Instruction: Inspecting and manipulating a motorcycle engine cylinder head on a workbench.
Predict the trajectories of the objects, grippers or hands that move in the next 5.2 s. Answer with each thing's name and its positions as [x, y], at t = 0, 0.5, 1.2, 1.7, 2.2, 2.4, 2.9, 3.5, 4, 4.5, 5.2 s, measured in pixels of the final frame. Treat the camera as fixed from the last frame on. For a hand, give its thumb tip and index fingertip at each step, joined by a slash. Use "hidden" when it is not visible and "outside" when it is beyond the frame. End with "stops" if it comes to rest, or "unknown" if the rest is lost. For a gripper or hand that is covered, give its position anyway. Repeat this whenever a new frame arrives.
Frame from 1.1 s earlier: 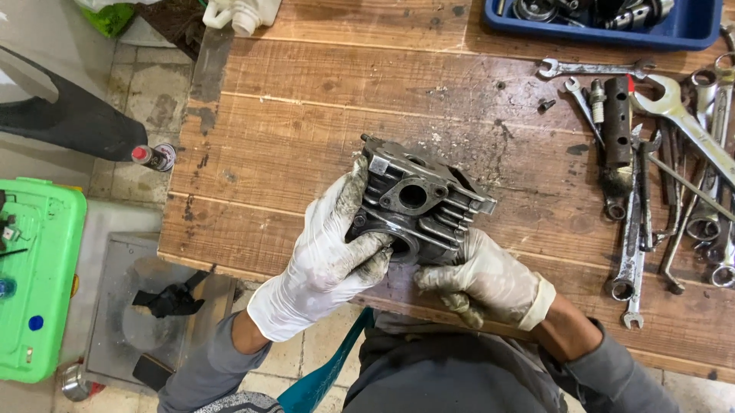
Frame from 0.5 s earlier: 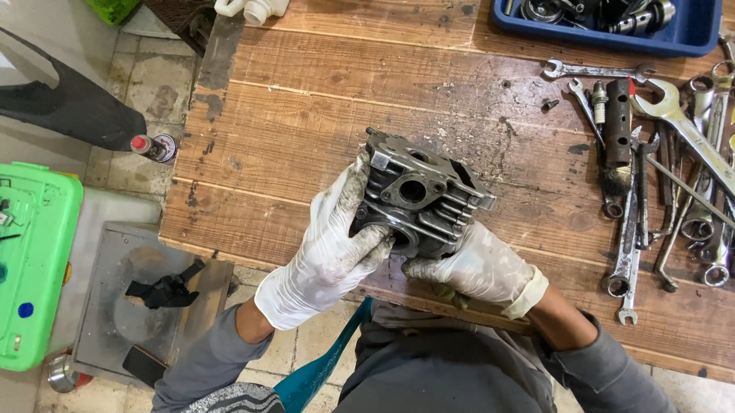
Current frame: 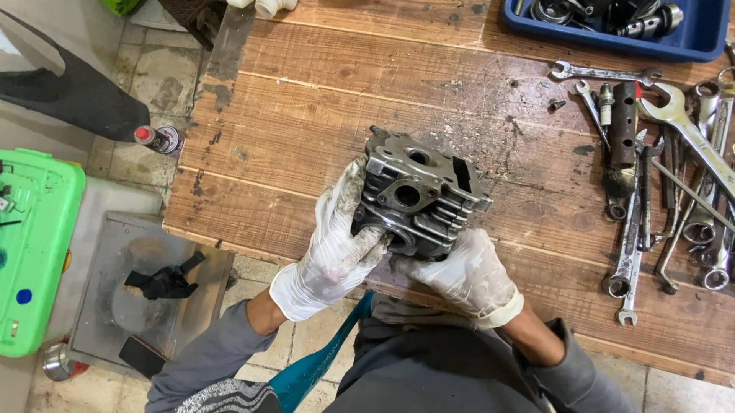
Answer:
grey finned metal cylinder head: [418, 195] [416, 194] [415, 198] [415, 197] [419, 197] [419, 202] [420, 201] [414, 193] [413, 192] [405, 194] [402, 191]
left hand: [384, 237]/[390, 220] [386, 241]/[388, 231] [385, 239]/[383, 231] [396, 239]/[384, 231] [392, 235]/[380, 233] [395, 227]/[403, 211] [390, 235]/[383, 231] [390, 240]/[393, 216] [373, 235]/[363, 183] [385, 247]/[391, 225] [381, 241]/[374, 214]
right hand: [385, 251]/[406, 238] [394, 251]/[405, 249] [397, 258]/[419, 226] [408, 258]/[433, 239] [405, 257]/[427, 238] [407, 254]/[424, 240] [413, 260]/[437, 230] [432, 260]/[422, 245] [420, 236]/[426, 240] [452, 244]/[452, 219] [648, 225]/[658, 241]

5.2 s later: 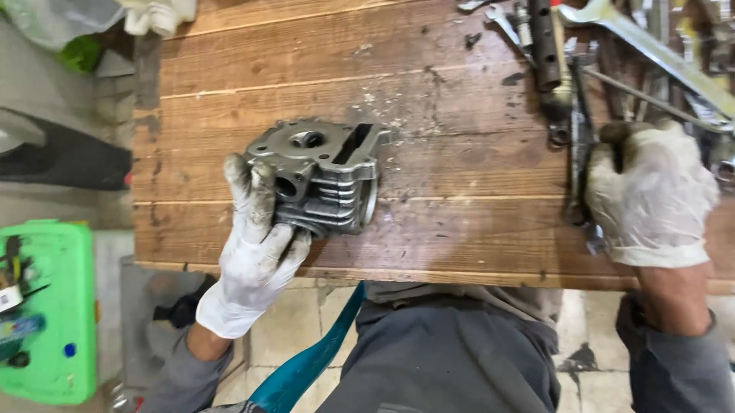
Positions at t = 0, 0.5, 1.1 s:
grey finned metal cylinder head: [316, 176] [303, 174] [299, 182]
left hand: [306, 231]/[293, 206] [281, 215]/[281, 203] [277, 226]/[268, 206]

